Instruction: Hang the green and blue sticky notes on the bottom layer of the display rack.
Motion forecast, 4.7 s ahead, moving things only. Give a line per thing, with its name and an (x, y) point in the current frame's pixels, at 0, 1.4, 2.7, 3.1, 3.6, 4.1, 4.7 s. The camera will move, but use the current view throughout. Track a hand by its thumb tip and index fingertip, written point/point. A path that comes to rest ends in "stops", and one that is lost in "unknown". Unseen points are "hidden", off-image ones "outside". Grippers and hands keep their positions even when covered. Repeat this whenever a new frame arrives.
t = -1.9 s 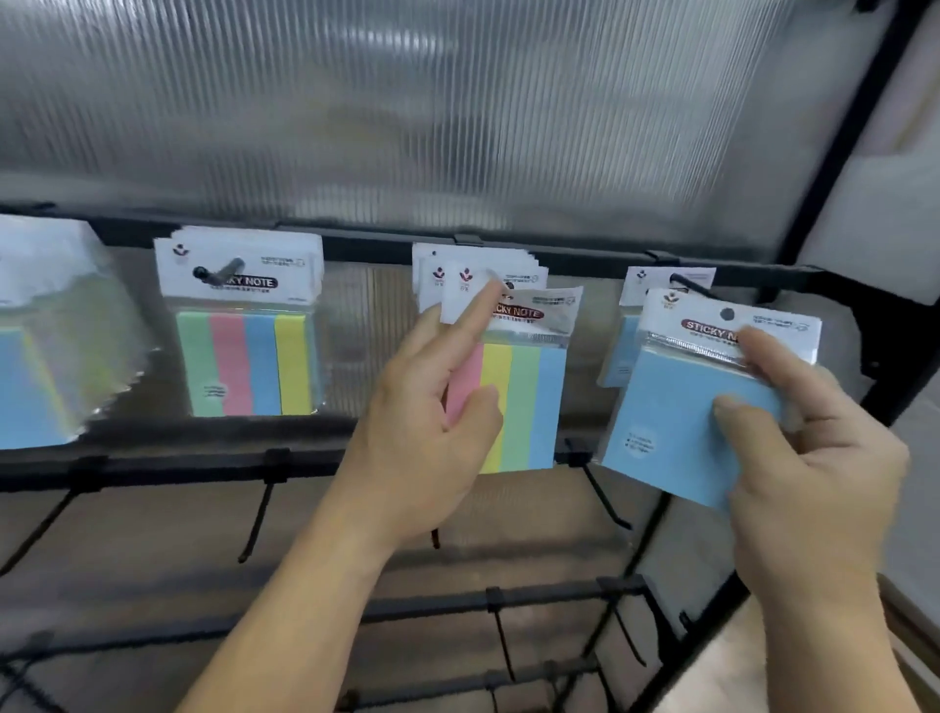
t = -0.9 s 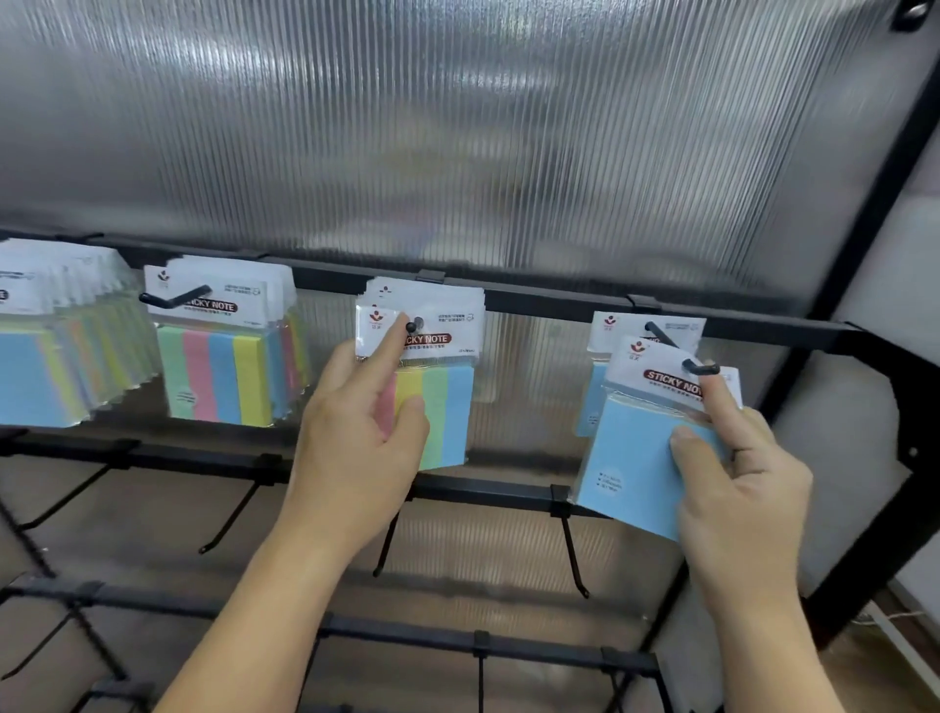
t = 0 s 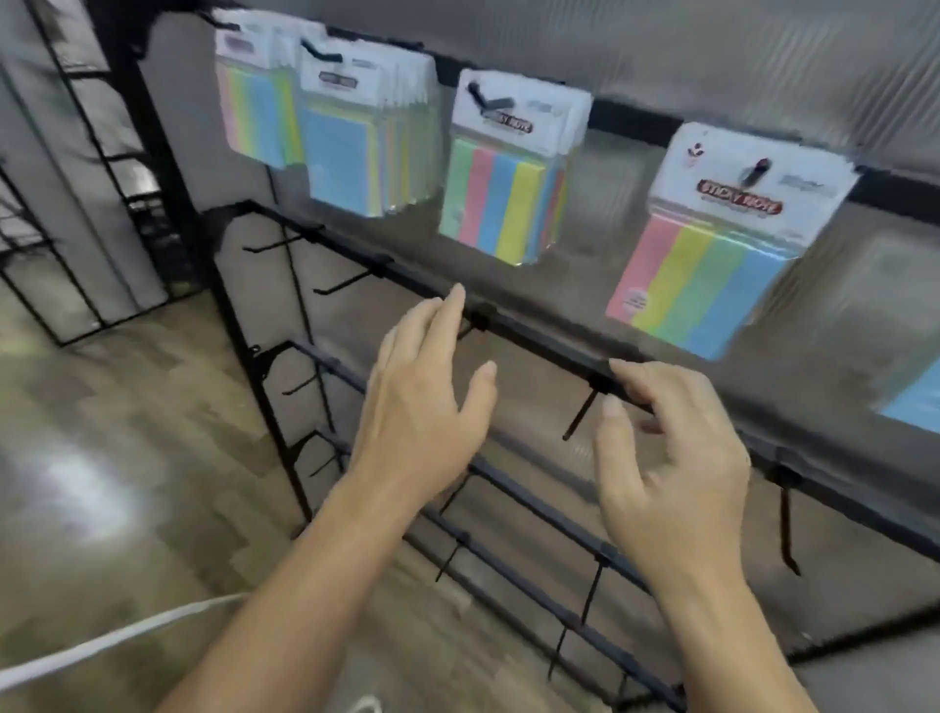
left hand: (486, 361)/(456, 281) outside outside outside outside outside outside
right hand: (613, 401)/(603, 366) outside outside outside outside outside outside

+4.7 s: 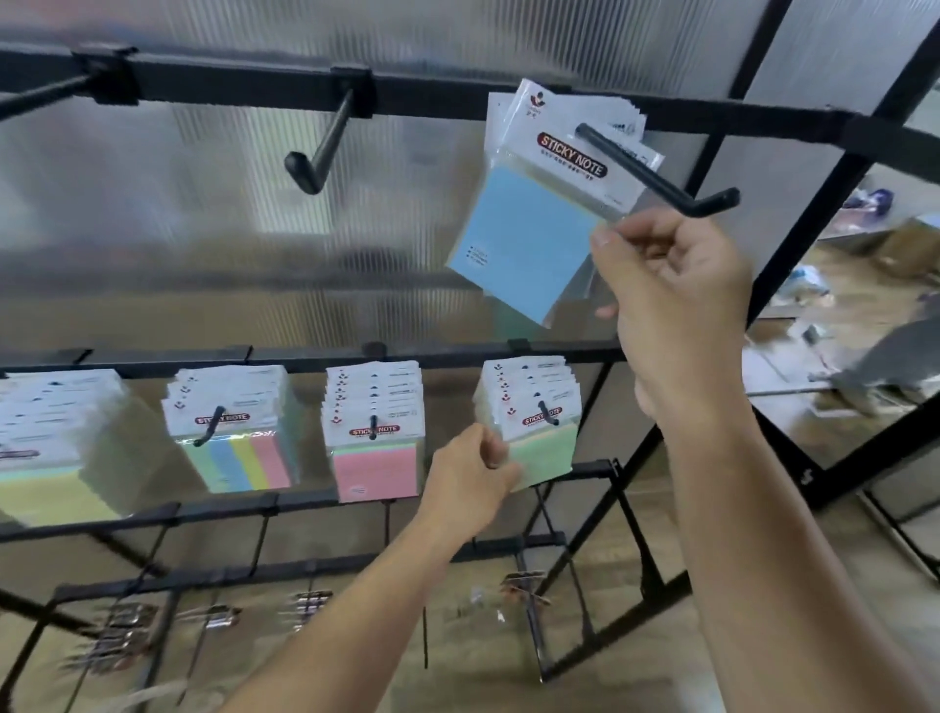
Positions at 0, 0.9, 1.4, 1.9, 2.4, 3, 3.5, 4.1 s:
blue sticky note pack: (546, 209) (674, 342) (756, 563) outside outside outside outside outside
green sticky note pack: (539, 441) (545, 488) (546, 494) (762, 624) outside outside outside outside
left hand: (513, 466)/(502, 462) (521, 475)/(541, 461) (515, 475)/(538, 463) (744, 599)/(776, 612) outside outside outside outside
right hand: (597, 227)/(614, 230) (779, 280)/(757, 292) (845, 507)/(826, 512) outside outside outside outside outside

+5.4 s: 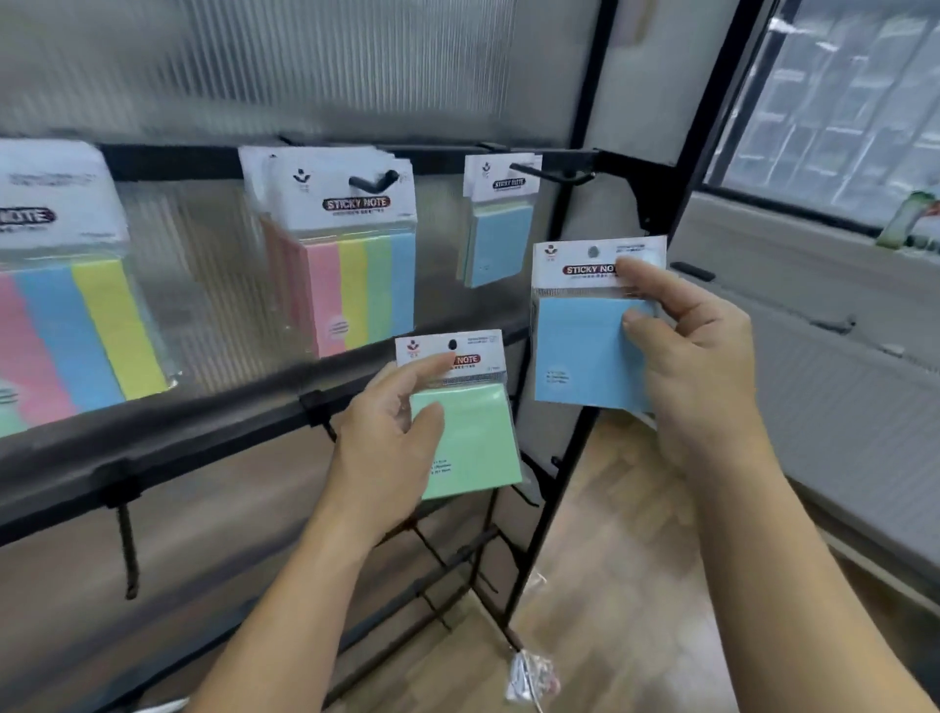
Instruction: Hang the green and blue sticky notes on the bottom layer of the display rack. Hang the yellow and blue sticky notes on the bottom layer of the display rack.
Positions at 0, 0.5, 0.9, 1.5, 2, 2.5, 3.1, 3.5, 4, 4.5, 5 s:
blue sticky note pack: (595, 326) (604, 230) (558, 238) (509, 214) (509, 214) (509, 214) (509, 214) (509, 214) hidden hidden hidden
green sticky note pack: (460, 416) (486, 381) (485, 393) (497, 443) (500, 453) (496, 443) (455, 398) (443, 397) (443, 397) hidden hidden
left hand: (432, 405)/(457, 359) (483, 356)/(501, 310) (484, 374)/(507, 325) (502, 420)/(515, 377) (506, 434)/(521, 402) (498, 422)/(512, 393) (469, 392)/(448, 358) (465, 383)/(430, 342) outside unknown
right hand: (630, 314)/(620, 260) (618, 224)/(626, 176) (578, 227)/(566, 178) (527, 298)/(530, 291) (518, 405)/(524, 412) (514, 395)/(512, 404) (478, 357)/(500, 378) (494, 333)/(478, 323) (290, 596)/(218, 552) unknown

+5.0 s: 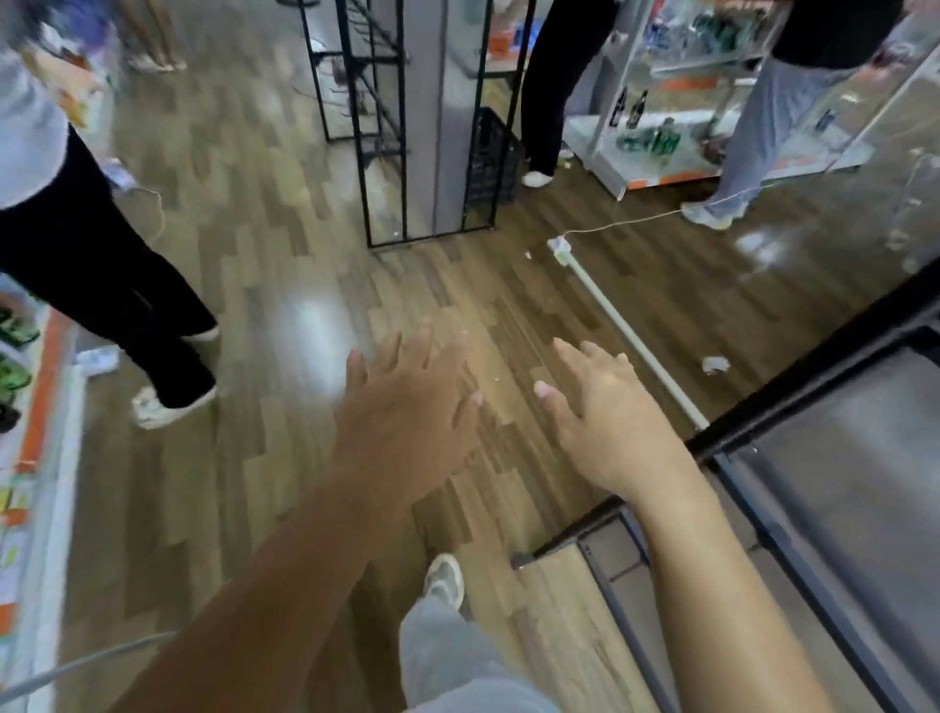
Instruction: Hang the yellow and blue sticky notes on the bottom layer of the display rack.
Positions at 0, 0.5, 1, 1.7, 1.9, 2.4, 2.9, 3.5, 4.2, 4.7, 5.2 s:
left hand: (474, 386)/(462, 322) (352, 113)/(336, 82) outside outside outside outside outside outside outside outside outside
right hand: (539, 379)/(557, 330) (403, 111)/(424, 97) outside outside outside outside outside outside outside outside outside

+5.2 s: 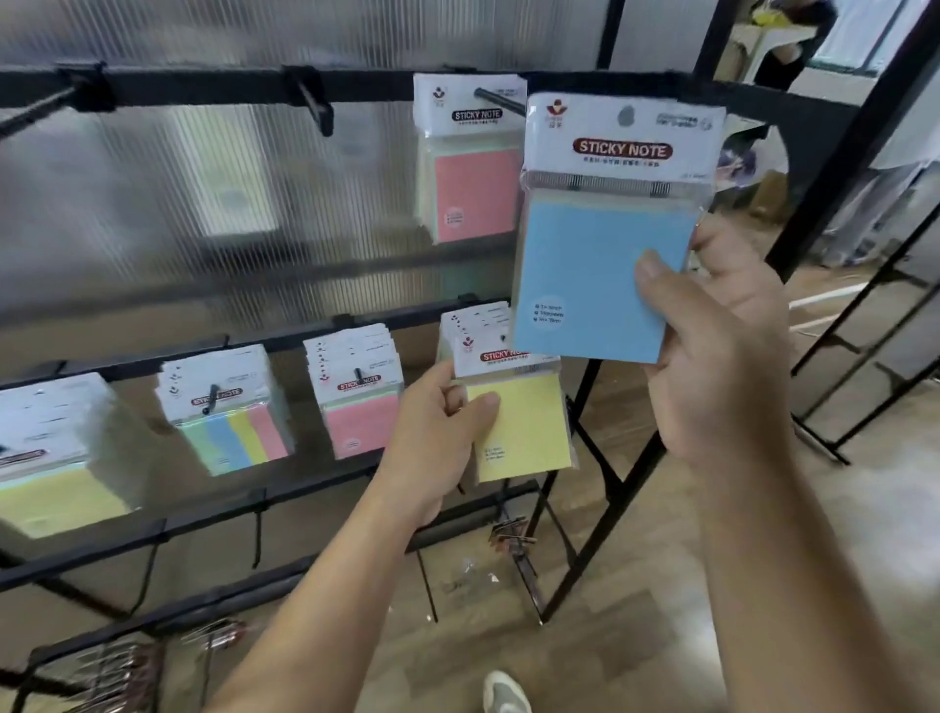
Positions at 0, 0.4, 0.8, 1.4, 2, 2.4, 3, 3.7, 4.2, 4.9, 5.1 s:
blue sticky note pack: (609, 232) (698, 433) (846, 501) outside outside outside outside outside outside outside outside
yellow sticky note pack: (517, 409) (548, 443) (708, 473) (936, 398) outside outside outside outside outside outside outside
left hand: (493, 396)/(501, 363) (527, 433)/(534, 407) (687, 454)/(707, 437) (925, 388)/(929, 383) outside outside outside outside outside outside outside
right hand: (637, 260)/(625, 220) (716, 431)/(720, 431) (873, 501)/(886, 479) outside outside outside outside outside outside outside outside

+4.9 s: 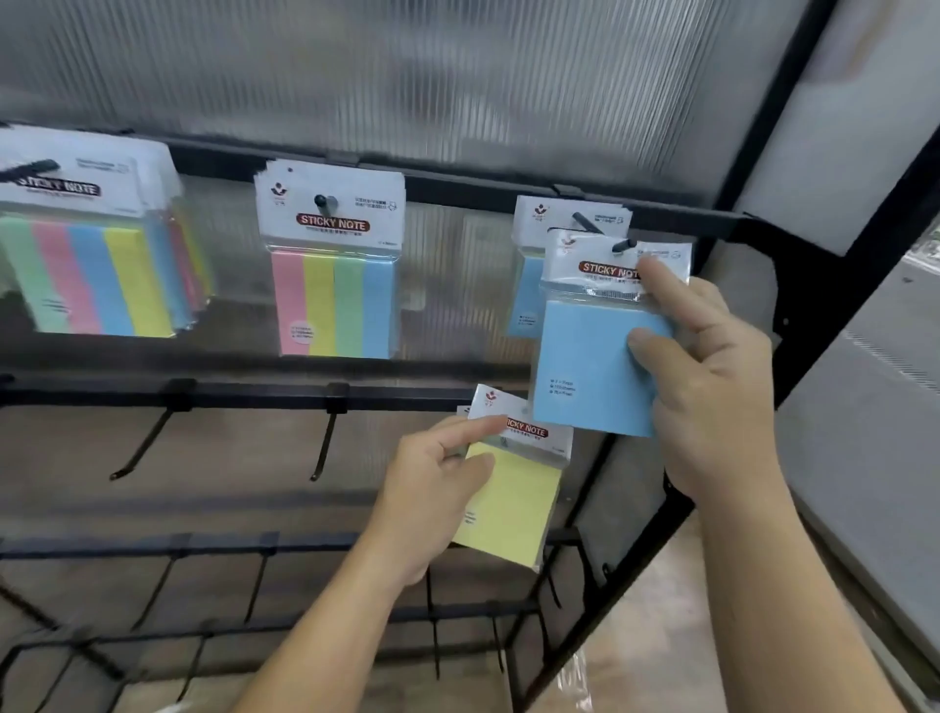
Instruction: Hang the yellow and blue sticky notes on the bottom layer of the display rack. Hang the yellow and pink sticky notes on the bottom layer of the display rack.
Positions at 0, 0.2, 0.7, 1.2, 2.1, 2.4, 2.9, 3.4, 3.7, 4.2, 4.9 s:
blue sticky note pack: (605, 335) (583, 312) (548, 275) (555, 269) (555, 269) (555, 269) (555, 269) hidden hidden hidden hidden
yellow sticky note pack: (511, 479) (520, 494) (523, 505) (517, 525) (504, 464) (499, 441) (513, 438) hidden hidden hidden hidden
left hand: (488, 456)/(517, 421) (487, 471)/(517, 438) (484, 474)/(509, 443) (485, 505)/(505, 473) (473, 476)/(489, 442) (469, 455)/(461, 409) (292, 484)/(259, 433) outside outside unknown
right hand: (630, 327)/(645, 250) (615, 315)/(622, 240) (590, 302)/(603, 248) (525, 465)/(525, 477) (513, 438)/(513, 448) (515, 413)/(516, 422) (370, 444)/(359, 393) outside outside outside unknown

